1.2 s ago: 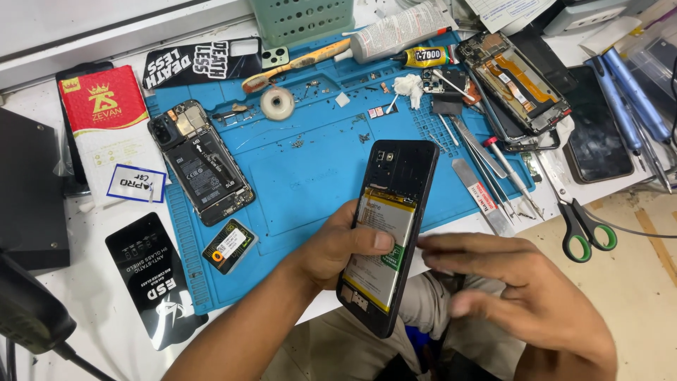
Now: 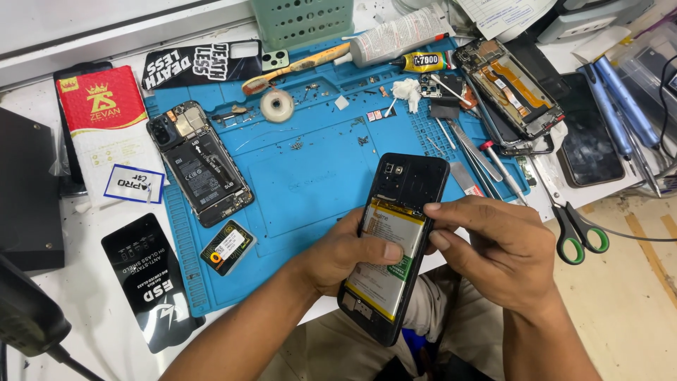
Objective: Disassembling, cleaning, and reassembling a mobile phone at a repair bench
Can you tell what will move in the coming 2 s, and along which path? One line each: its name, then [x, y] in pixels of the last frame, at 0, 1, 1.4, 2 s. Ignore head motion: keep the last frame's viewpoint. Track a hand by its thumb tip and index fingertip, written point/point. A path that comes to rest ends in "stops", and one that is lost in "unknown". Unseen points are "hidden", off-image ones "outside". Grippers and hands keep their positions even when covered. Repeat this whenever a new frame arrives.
right hand: [434, 236]/[433, 209] [437, 231]/[433, 207] [438, 223]/[432, 207] [443, 217]/[434, 210]

